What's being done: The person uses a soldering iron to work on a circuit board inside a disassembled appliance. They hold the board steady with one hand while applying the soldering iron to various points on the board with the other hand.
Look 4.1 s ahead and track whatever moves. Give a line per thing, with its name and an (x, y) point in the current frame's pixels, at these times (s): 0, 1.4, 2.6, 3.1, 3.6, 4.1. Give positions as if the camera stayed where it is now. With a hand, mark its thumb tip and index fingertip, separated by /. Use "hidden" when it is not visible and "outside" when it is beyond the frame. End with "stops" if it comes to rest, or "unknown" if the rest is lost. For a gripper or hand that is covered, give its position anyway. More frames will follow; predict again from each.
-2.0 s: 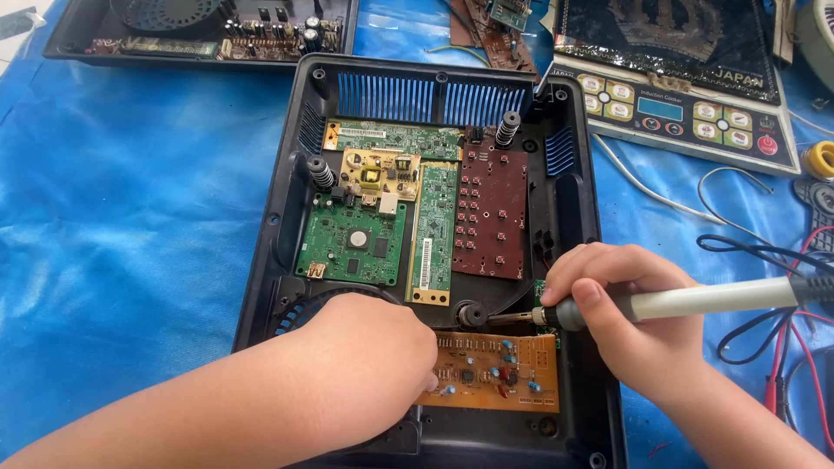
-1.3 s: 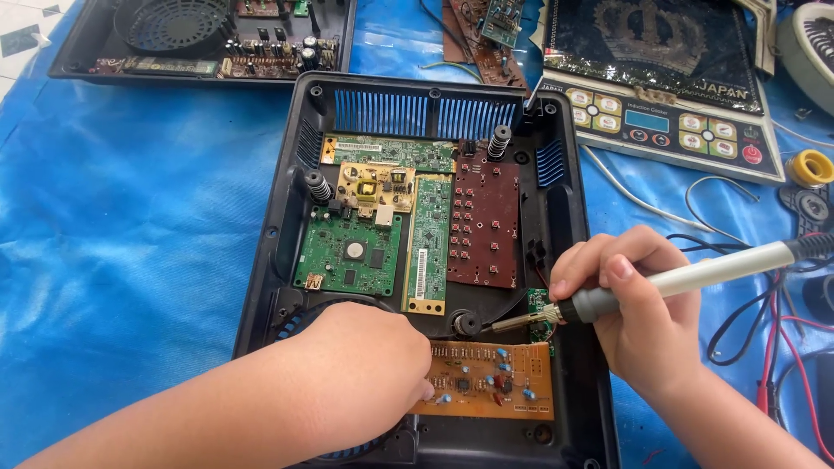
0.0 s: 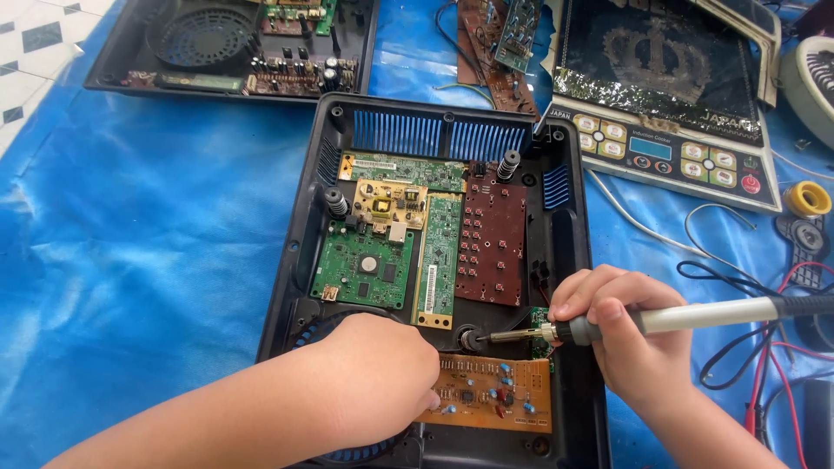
white and grey soldering iron: (648, 320) (657, 299) (680, 308) (659, 316) (585, 422) (570, 435)
left hand: (434, 394)/(384, 402) (436, 408)/(375, 414) (397, 373)/(403, 358) (363, 332)/(361, 331) (395, 394)/(394, 361) (396, 400)/(402, 355)
right hand: (602, 299)/(584, 322) (614, 271)/(596, 293) (650, 269)/(626, 286) (623, 288)/(613, 288) (503, 409)/(498, 416) (489, 430)/(489, 433)

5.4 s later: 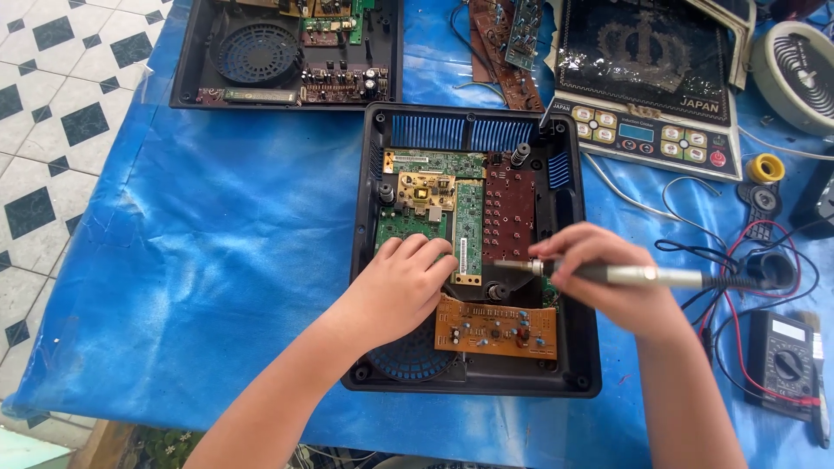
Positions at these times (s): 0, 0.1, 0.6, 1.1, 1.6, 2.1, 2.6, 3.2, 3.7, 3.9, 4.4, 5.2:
white and grey soldering iron: (612, 274) (614, 239) (566, 187) (548, 184) (540, 193) stops
left hand: (437, 282)/(449, 268) (435, 282)/(451, 268) (428, 283)/(452, 266) (429, 285)/(462, 265) (433, 286)/(462, 264) (430, 284)/(462, 274) (429, 286)/(463, 273) (429, 286)/(462, 276) (430, 285)/(463, 275) (430, 285)/(463, 275) (427, 284)/(464, 276) (418, 284)/(462, 276)
right hand: (551, 276)/(556, 274) (560, 241)/(558, 240) (527, 219)/(524, 204) (503, 204)/(510, 217) (499, 207)/(506, 221) (498, 207)/(504, 221) (495, 210)/(505, 224) (498, 207)/(507, 221) (496, 206)/(504, 219) stops

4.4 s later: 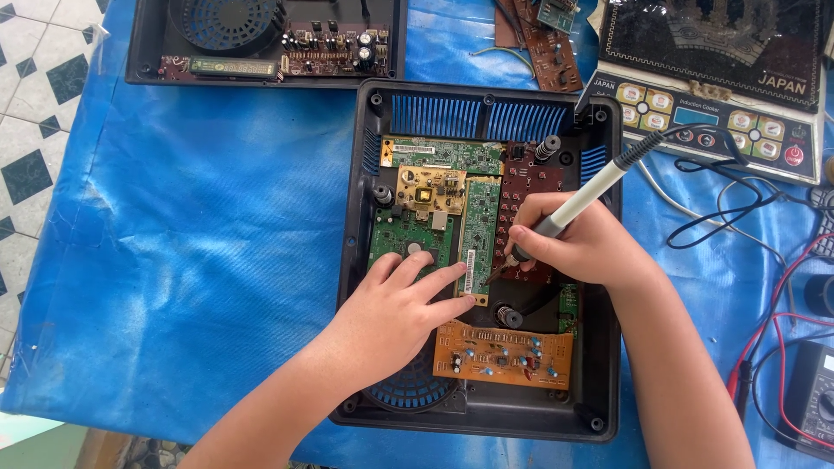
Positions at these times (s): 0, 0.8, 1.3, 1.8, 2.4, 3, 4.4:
left hand: (427, 307)/(469, 300) (416, 306)/(468, 300) (420, 303)/(469, 298) (427, 304)/(463, 311) (424, 305)/(474, 305) (434, 290)/(470, 298) (431, 277)/(468, 299)

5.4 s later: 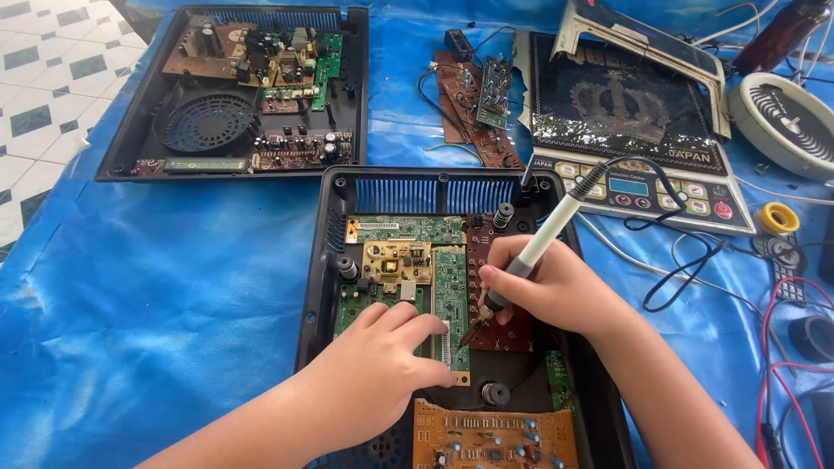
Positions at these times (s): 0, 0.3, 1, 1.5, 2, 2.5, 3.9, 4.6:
white and grey soldering iron: (529, 255) (528, 257) (534, 249) (540, 243) (546, 236) (548, 238) (547, 232) (544, 231)
right hand: (478, 272)/(492, 290) (476, 274)/(491, 294) (483, 262)/(493, 284) (489, 253)/(499, 277) (495, 242)/(502, 266) (497, 241)/(505, 266) (497, 239)/(500, 259) (493, 238)/(497, 256)

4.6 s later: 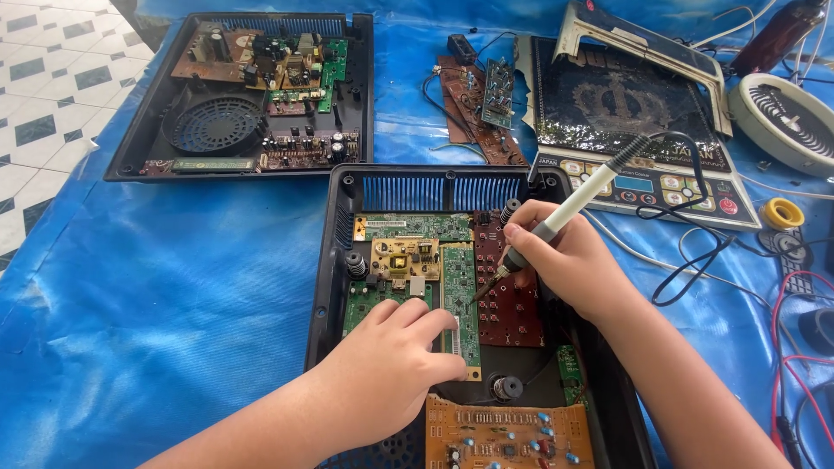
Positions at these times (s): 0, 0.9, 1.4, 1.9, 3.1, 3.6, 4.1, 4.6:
white and grey soldering iron: (555, 221) (551, 228) (552, 227) (550, 227) (551, 239) (553, 247) (554, 241) (552, 239)
right hand: (504, 230)/(507, 249) (499, 238)/(502, 253) (500, 237)/(503, 252) (498, 239)/(501, 254) (494, 255)/(500, 262) (493, 261)/(500, 265) (497, 254)/(507, 250) (494, 254)/(505, 251)

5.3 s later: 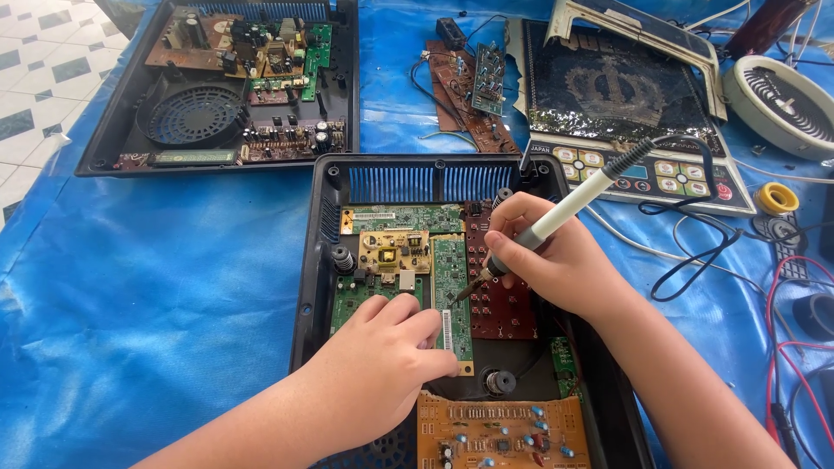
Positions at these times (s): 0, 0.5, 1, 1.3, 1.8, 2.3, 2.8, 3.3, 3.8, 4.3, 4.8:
white and grey soldering iron: (543, 227) (545, 226) (544, 225) (547, 223) (545, 228) (547, 227) (546, 226) (546, 223) (551, 216) (558, 210) (556, 210)
right hand: (487, 237)/(496, 242) (487, 236)/(495, 242) (487, 235)/(494, 241) (489, 230)/(496, 237) (487, 237)/(489, 242) (489, 234)/(490, 234) (488, 236)/(482, 230) (490, 231)/(484, 222) (497, 218)/(490, 210) (506, 216)/(500, 208) (505, 214)/(501, 208)

